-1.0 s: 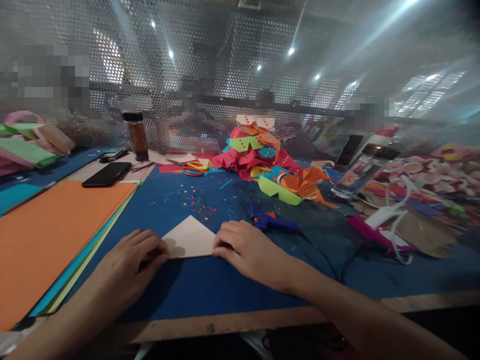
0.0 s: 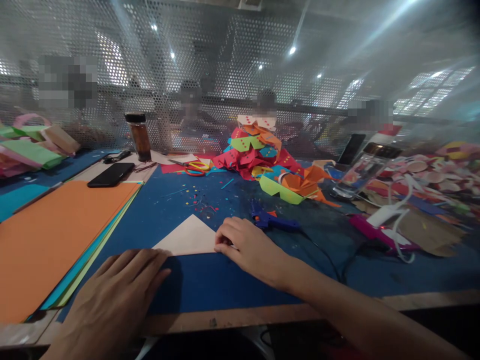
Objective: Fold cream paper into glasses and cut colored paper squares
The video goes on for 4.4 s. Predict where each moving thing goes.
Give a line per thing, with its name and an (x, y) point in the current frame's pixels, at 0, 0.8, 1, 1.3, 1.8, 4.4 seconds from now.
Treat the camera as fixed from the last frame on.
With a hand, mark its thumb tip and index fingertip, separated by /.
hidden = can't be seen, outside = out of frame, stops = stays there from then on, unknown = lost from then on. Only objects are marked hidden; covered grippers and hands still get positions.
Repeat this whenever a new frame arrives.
left hand: (160, 275)/(170, 262) (186, 283)/(189, 264) (189, 285)/(193, 256) (192, 288)/(195, 255) (194, 286)/(197, 253) (134, 278)/(136, 249)
right hand: (216, 247)/(221, 247) (216, 247)/(213, 248) (218, 247)/(214, 250) (213, 258)/(198, 251) (214, 266)/(197, 252) (209, 247)/(211, 250)

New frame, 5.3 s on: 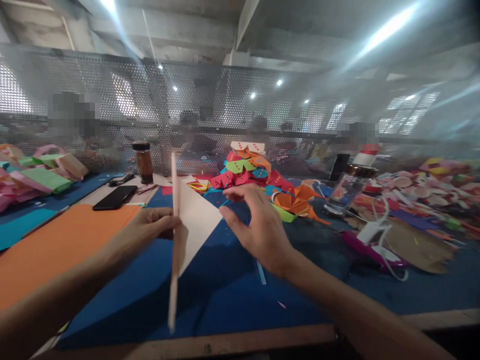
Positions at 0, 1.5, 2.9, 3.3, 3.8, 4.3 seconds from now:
cream folded paper: (191, 224) (186, 260) (191, 265) stops
left hand: (187, 219)/(183, 233) (185, 250)/(183, 255) (182, 279)/(195, 271) (182, 288)/(193, 271) (180, 277)/(192, 276) (176, 267)/(188, 273)
right hand: (224, 208)/(224, 196) (193, 264)/(198, 263) (193, 268)/(202, 266) (194, 273)/(196, 264) (196, 280)/(196, 268) (197, 271)/(196, 268)

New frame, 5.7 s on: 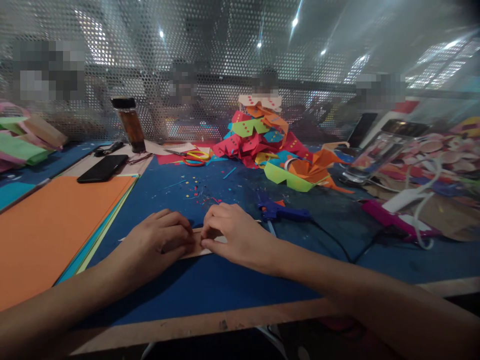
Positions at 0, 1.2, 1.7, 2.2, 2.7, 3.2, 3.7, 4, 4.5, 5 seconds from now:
cream folded paper: (197, 244) (202, 244) (204, 243) (202, 245) (199, 246) (202, 244) (202, 244) (199, 240) (195, 200) (208, 206)
left hand: (190, 241)/(195, 248) (188, 249)/(190, 249) (189, 248)/(193, 246) (180, 251)/(192, 245) (166, 259)/(192, 248) (181, 248)/(195, 247) (187, 236)/(195, 234) (189, 229)/(191, 235) (193, 203)/(182, 211) (204, 206)/(200, 212)
right hand: (203, 243)/(206, 243) (221, 249)/(211, 241) (217, 246)/(213, 243) (220, 248)/(210, 243) (221, 246)/(209, 245) (210, 227)/(211, 230) (209, 228)/(212, 228) (212, 218)/(212, 219) (209, 214)/(215, 206) (211, 205)/(221, 213)

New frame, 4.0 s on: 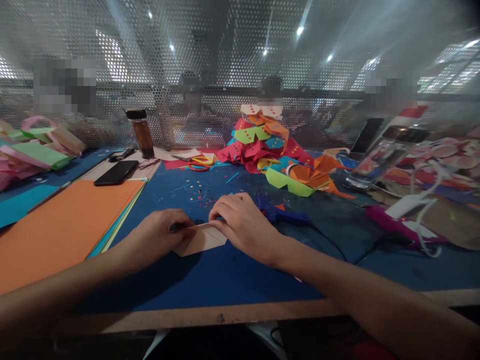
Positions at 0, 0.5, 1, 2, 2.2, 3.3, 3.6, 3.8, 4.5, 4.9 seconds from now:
cream folded paper: (201, 239) (197, 201) (209, 207) (182, 186) (152, 172) (142, 169) (152, 172) (157, 176) (157, 177) (160, 182)
red and yellow scissors: (194, 162) (194, 162) (194, 162) (194, 162) (194, 162) (209, 154) (227, 163) (228, 188) (220, 204) (218, 210)
left hand: (192, 228)/(194, 234) (195, 204)/(186, 210) (205, 207)/(202, 212) (179, 187)/(173, 195) (155, 178)/(151, 181) (143, 172)/(139, 179) (152, 178)/(149, 185) (154, 179)/(151, 185) (153, 178)/(150, 187) (158, 182)/(155, 189)
right hand: (212, 219)/(213, 219) (209, 213)/(216, 207) (211, 206)/(221, 214) (236, 173)/(233, 184) (222, 168)/(222, 172) (205, 153)/(210, 152) (219, 181)/(222, 183) (221, 204)/(229, 201) (219, 219)/(227, 220) (215, 225)/(226, 224)

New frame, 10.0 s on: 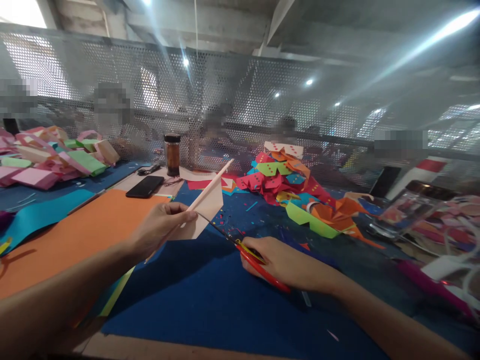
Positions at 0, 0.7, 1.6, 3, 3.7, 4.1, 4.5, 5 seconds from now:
cream folded paper: (200, 212) (191, 205) (206, 242) (222, 286) (223, 289) (225, 289) stops
red and yellow scissors: (243, 249) (250, 200) (214, 189) stops
left hand: (199, 213)/(193, 219) (193, 206)/(187, 215) (211, 240)/(204, 241) (229, 269)/(230, 272) (215, 270)/(226, 279) (222, 276)/(227, 287) (226, 276)/(227, 283) (226, 277)/(226, 284)
right hand: (243, 260)/(254, 266) (247, 207)/(258, 205) (263, 184)/(261, 183) (242, 294)/(240, 292) (240, 290)/(238, 294) (240, 286)/(239, 291) (243, 286)/(242, 290) (242, 284)/(243, 288)

